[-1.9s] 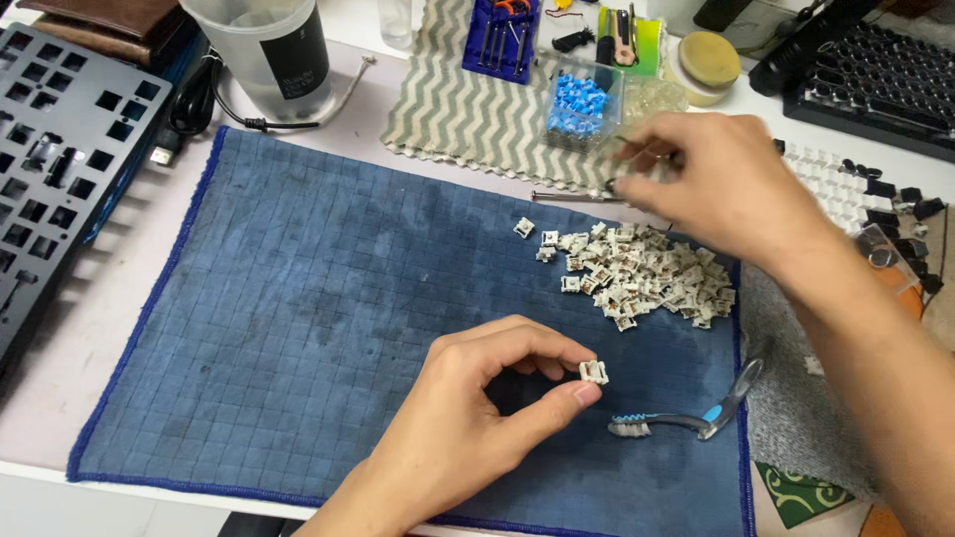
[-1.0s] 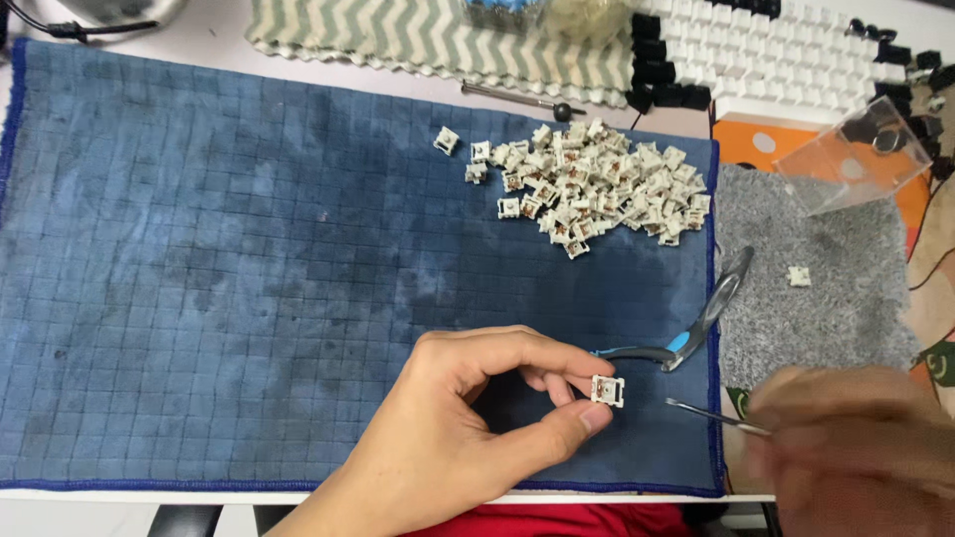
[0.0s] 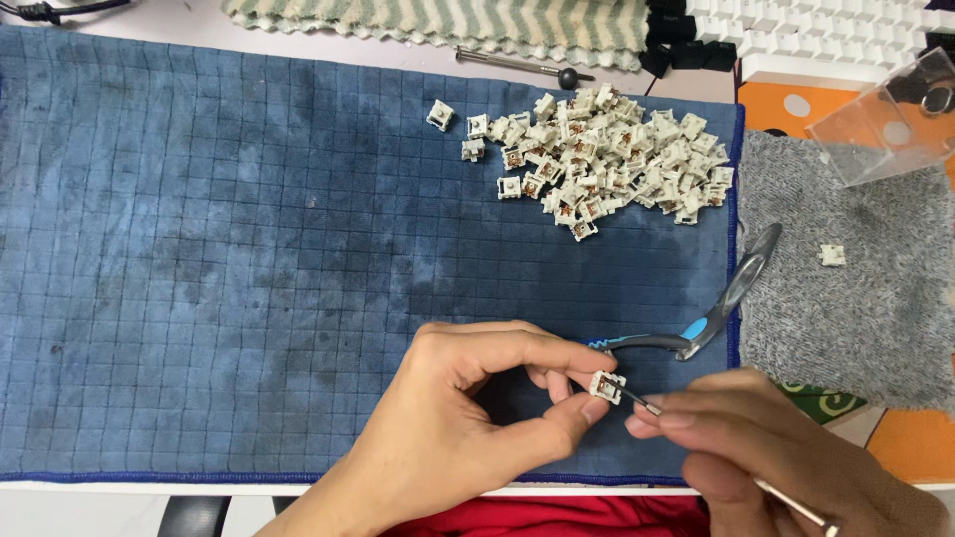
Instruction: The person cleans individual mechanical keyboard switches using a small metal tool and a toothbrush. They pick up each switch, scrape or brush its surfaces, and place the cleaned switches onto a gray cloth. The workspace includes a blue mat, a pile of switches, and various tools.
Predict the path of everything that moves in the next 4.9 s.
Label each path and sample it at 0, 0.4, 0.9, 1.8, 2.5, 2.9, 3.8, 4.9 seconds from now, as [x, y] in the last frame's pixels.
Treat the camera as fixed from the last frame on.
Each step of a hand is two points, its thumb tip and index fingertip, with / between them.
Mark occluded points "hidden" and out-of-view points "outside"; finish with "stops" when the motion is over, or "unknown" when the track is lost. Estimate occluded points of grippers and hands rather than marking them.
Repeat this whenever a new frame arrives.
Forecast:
small metal screwdriver: [727, 462] [722, 469] [716, 466] [707, 461] [699, 464] [689, 468] [680, 467] [672, 468]
right hand: [705, 462]/[654, 410] [678, 506]/[656, 425] [690, 472]/[649, 414] [696, 513]/[682, 450] [670, 491]/[650, 415] [652, 471]/[642, 416] [634, 459]/[643, 413] [628, 484]/[638, 426]

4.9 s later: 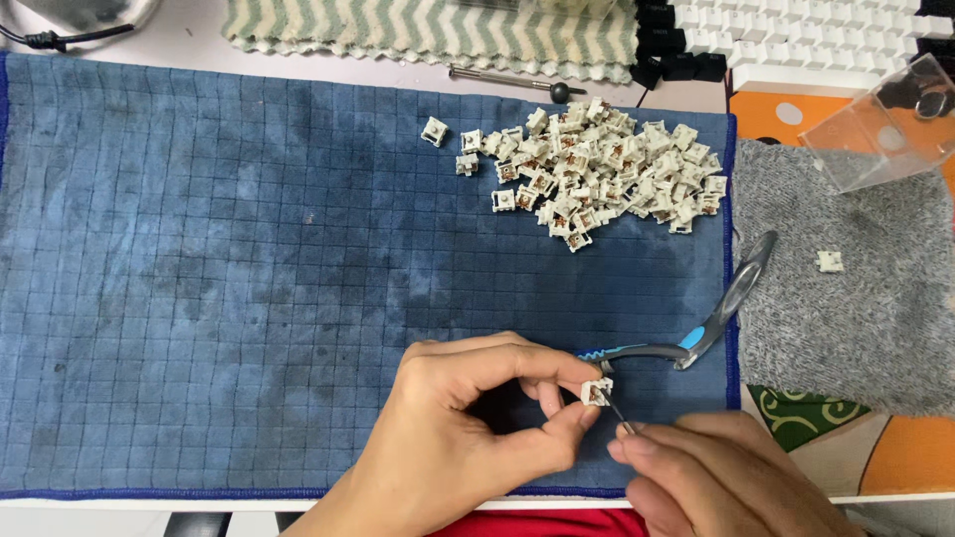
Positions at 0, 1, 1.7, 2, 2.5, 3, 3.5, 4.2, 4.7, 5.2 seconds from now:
white keyboard switch housing: [597, 392] [586, 387] [584, 385] [584, 387] [581, 384] [580, 381] [581, 382] [581, 385] [574, 379] [573, 374]
small metal screwdriver: [668, 480] [652, 485] [680, 479] [670, 476] [652, 474] [662, 475] [675, 471] [665, 479] [730, 465] [689, 464]
left hand: [594, 415]/[597, 384] [588, 408]/[590, 380] [584, 405]/[589, 376] [584, 404]/[591, 376] [580, 402]/[589, 376] [582, 401]/[589, 373] [578, 399]/[590, 369] [579, 401]/[587, 385] [572, 401]/[586, 371] [568, 391]/[586, 353]
right hand: [626, 497]/[633, 438] [603, 484]/[614, 439] [666, 516]/[654, 461] [646, 501]/[628, 431] [607, 470]/[619, 424] [636, 515]/[640, 454] [643, 475]/[619, 407] [620, 480]/[606, 425] [715, 499]/[683, 435] [667, 522]/[636, 425]

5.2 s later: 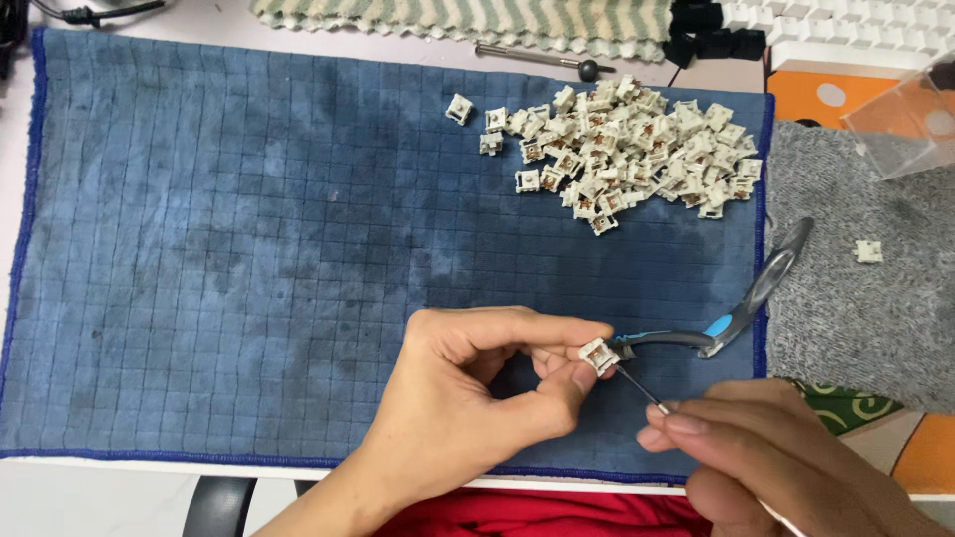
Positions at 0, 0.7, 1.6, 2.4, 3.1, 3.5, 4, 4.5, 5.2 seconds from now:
small metal screwdriver: [713, 453] [678, 463] [689, 459] [657, 461] [746, 431] [722, 437] [685, 442] [749, 441] [777, 422]
left hand: [592, 374]/[612, 337] [597, 386]/[616, 359] [592, 382]/[608, 354] [596, 381]/[608, 352] [579, 383]/[604, 350] [580, 385]/[605, 350] [594, 382]/[609, 353] [589, 381]/[610, 365] [598, 385]/[609, 357]
right hand: [687, 510]/[660, 411] [632, 474]/[653, 419] [644, 473]/[635, 403] [613, 448]/[624, 407] [755, 401]/[688, 386] [714, 398]/[657, 376] [679, 417]/[635, 396] [723, 446]/[684, 401] [747, 378]/[700, 391]

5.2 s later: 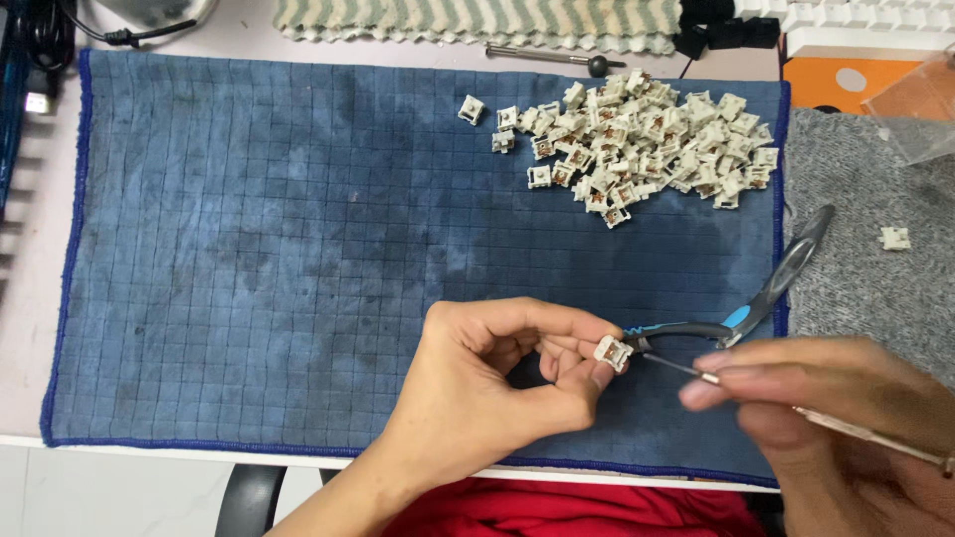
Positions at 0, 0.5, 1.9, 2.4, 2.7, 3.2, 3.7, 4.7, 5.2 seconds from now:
small metal screwdriver: [791, 410] [738, 422] [689, 381] [690, 379] [708, 388] [696, 392] [766, 400] [746, 404] [708, 399]
left hand: [610, 376]/[620, 349] [608, 378]/[628, 350] [595, 385]/[619, 367] [599, 389]/[622, 369] [592, 381]/[619, 366] [599, 383]/[621, 363] [592, 385]/[621, 364] [607, 377]/[620, 357] [595, 385]/[617, 366]
right hand: [759, 367]/[712, 381] [701, 411]/[678, 382] [653, 372]/[626, 368] [657, 365]/[632, 368] [672, 385]/[628, 360] [667, 382]/[624, 355] [721, 383]/[682, 368] [705, 393]/[668, 369] [675, 382]/[640, 364]

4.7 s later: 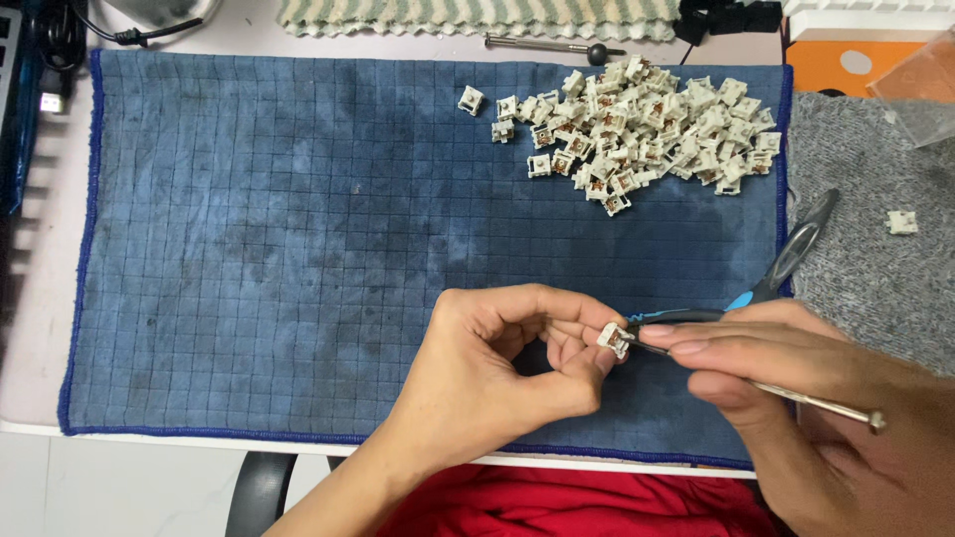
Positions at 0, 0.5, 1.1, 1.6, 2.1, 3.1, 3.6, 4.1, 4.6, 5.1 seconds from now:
white keyboard switch housing: [615, 340] [608, 346] [605, 336] [607, 337] [608, 340] [592, 336] [587, 330] [596, 326] stops
small metal screwdriver: [749, 383] [711, 380] [885, 325] [817, 301] [803, 305] [698, 397] [679, 416] [753, 397] [748, 387] [724, 363]
left hand: [610, 361]/[623, 341] [599, 369]/[621, 349] [584, 354]/[615, 336] [589, 365]/[615, 334] [602, 366]/[616, 339] [590, 352]/[599, 332] [589, 346]/[592, 330] [593, 345]/[602, 314] [585, 352]/[598, 313] [593, 344]/[603, 316]
right hand: [708, 374]/[671, 350] [679, 364]/[643, 347] [847, 308]/[805, 319] [789, 287]/[756, 295] [776, 288]/[747, 302] [650, 371]/[645, 356] [632, 391]/[641, 347] [704, 372]/[673, 328] [702, 351]/[680, 351] [682, 346]/[669, 339]

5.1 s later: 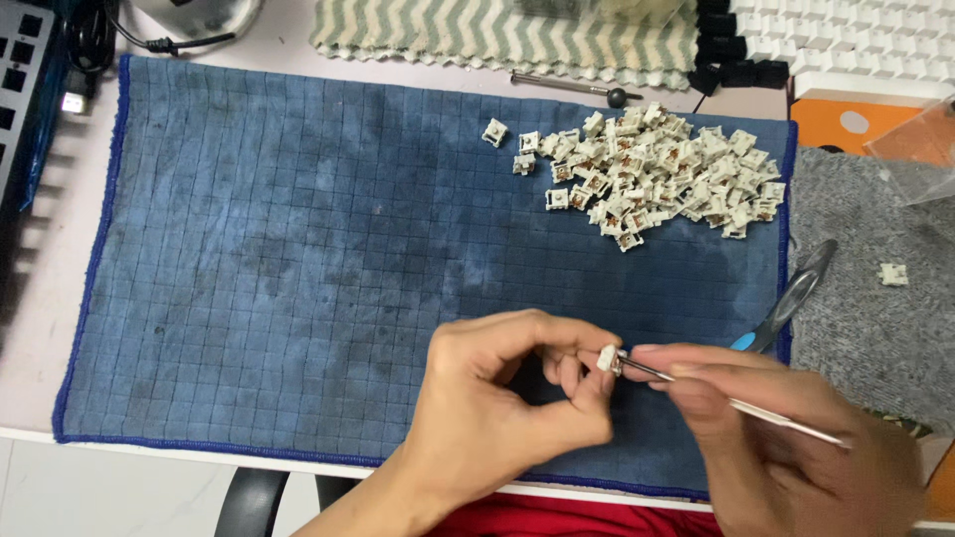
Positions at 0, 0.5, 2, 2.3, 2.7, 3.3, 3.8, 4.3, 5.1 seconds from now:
white keyboard switch housing: [610, 359] [604, 359] [605, 377] [592, 336] [609, 348] [640, 369] [667, 388] [936, 291] [919, 268]
small metal screwdriver: [731, 403] [774, 396] [649, 326] stops
blue and gray toothbrush: [751, 342] [751, 342] [807, 398] [844, 391] [801, 380] [874, 404] outside outside outside
left hand: [607, 377]/[619, 351] [603, 377]/[608, 362] [628, 394]/[622, 360] [604, 353]/[601, 324] [637, 392]/[634, 357] [627, 406]/[640, 317] [633, 398]/[639, 289] [891, 303]/[925, 297] [752, 253]/[786, 183]
right hand: [693, 384]/[680, 376] [735, 380]/[716, 349] [697, 401]/[704, 383] [725, 384]/[731, 363] [700, 387]/[691, 365] [730, 418]/[726, 397] [839, 381]/[843, 358] outside outside

